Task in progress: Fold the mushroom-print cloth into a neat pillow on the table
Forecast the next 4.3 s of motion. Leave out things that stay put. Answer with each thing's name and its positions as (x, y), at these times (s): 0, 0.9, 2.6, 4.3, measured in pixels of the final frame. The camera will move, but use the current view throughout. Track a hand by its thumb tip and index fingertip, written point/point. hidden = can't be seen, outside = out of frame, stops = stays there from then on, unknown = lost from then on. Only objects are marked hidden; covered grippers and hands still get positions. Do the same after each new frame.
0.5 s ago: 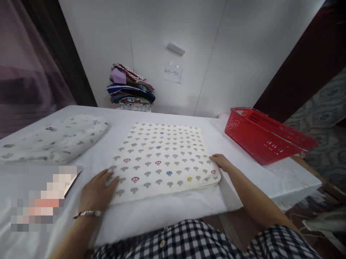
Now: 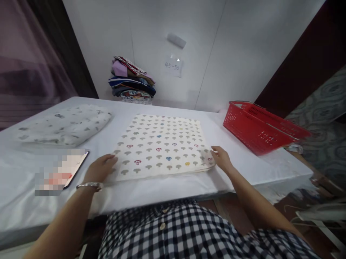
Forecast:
left hand: (117, 159)/(115, 157) (132, 170)/(125, 162) (135, 115)/(132, 117) unknown
right hand: (211, 152)/(210, 147) (194, 169)/(192, 160) (188, 158)/(186, 148) (185, 131)/(188, 127)

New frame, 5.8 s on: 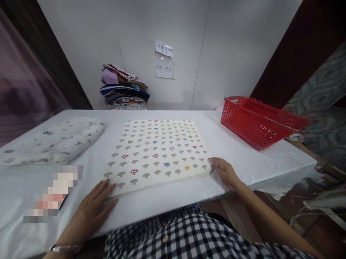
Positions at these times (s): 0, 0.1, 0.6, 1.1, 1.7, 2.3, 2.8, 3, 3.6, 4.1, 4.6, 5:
left hand: (112, 201)/(115, 183) (109, 202)/(114, 185) (100, 205)/(114, 187) (93, 206)/(112, 188) (101, 187)/(103, 182) (100, 202)/(104, 193) (98, 196)/(107, 190) (99, 195)/(101, 189) (97, 196)/(97, 195) (129, 192)/(133, 189) unknown
right hand: (216, 167)/(210, 161) (217, 170)/(209, 162) (204, 178)/(197, 168) (199, 180)/(194, 170) (180, 170)/(177, 162) (166, 181)/(160, 172) (143, 185)/(144, 188) (143, 182)/(146, 185) (144, 182)/(143, 184) (143, 182)/(141, 184) (143, 182)/(142, 185) (148, 172)/(146, 171)

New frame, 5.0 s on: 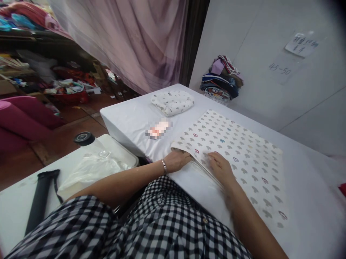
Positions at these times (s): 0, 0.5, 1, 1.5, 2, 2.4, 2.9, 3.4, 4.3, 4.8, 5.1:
cream mushroom-print cloth: (234, 150) (233, 150) (233, 151) (232, 151) (230, 150) (230, 150) (233, 149) (229, 149) (227, 149) (227, 148) (228, 151)
left hand: (188, 161)/(188, 162) (184, 164)/(185, 165) (188, 162)/(187, 162) (207, 171)/(205, 170) (206, 177)/(205, 176) (215, 179)/(216, 177) (215, 182)/(218, 182) (231, 197)/(234, 196) (231, 199)/(234, 202) (248, 211)/(248, 212) (249, 218)/(249, 218)
right hand: (209, 159)/(206, 157) (216, 163)/(216, 155) (220, 178)/(215, 174) (221, 175)/(216, 174) (236, 173)/(236, 165) (236, 181)/(235, 169) (252, 197)/(244, 191) (250, 198)/(243, 189) (287, 228)/(278, 209) (287, 223)/(277, 205) (279, 228)/(272, 210)

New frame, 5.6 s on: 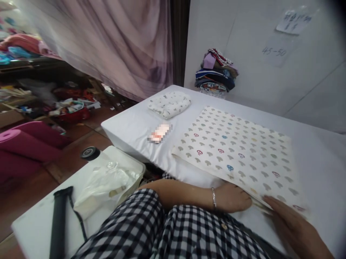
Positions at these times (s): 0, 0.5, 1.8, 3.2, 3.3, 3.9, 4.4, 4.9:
cream mushroom-print cloth: (238, 147) (235, 146) (235, 147) (231, 145) stops
left hand: (247, 202)/(244, 201) (223, 184)/(223, 181) (172, 161)/(178, 160) (174, 156)/(178, 149) (175, 156)/(178, 153) (179, 156)/(182, 157) (173, 157)/(175, 156) (169, 153)/(174, 150)
right hand: (276, 216)/(264, 201) (253, 202)/(247, 191) (231, 187)/(226, 183) (195, 160)/(195, 163) (195, 159)/(195, 163) (195, 158)/(197, 162) (194, 165)/(190, 164) (206, 173)/(199, 165)

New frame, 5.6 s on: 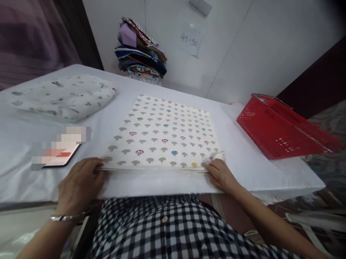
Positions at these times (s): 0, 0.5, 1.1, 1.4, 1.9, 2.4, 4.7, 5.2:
left hand: (102, 167)/(102, 165) (103, 168)/(103, 166) (103, 170)/(101, 165) (103, 170)/(102, 165) (102, 167)/(101, 163) (103, 170)/(105, 166) (139, 100)/(134, 104) (139, 97)/(136, 101)
right hand: (211, 173)/(203, 168) (221, 164)/(215, 162) (222, 161)/(220, 162) (221, 172)/(216, 168) (219, 169)/(215, 166) (228, 171)/(222, 169) (205, 116)/(208, 117) (206, 112)/(210, 109)

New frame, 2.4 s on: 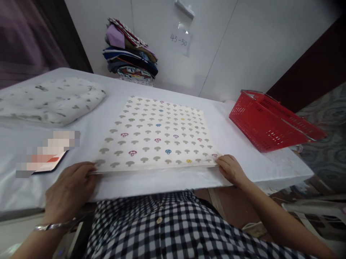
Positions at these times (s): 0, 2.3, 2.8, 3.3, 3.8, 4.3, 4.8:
cream mushroom-print cloth: (163, 132) (162, 136) (163, 134) (163, 120) (163, 115) stops
left hand: (93, 173)/(96, 169) (129, 102)/(125, 106) (129, 98)/(127, 102) (132, 87)/(127, 85) (124, 134)/(123, 125) (124, 144)/(127, 136) (131, 140)/(134, 137)
right hand: (220, 165)/(215, 163) (198, 114)/(201, 114) (199, 109)/(202, 107) (193, 100)/(199, 95) (203, 130)/(204, 127) (212, 140)/(210, 133) (209, 138)/(205, 135)

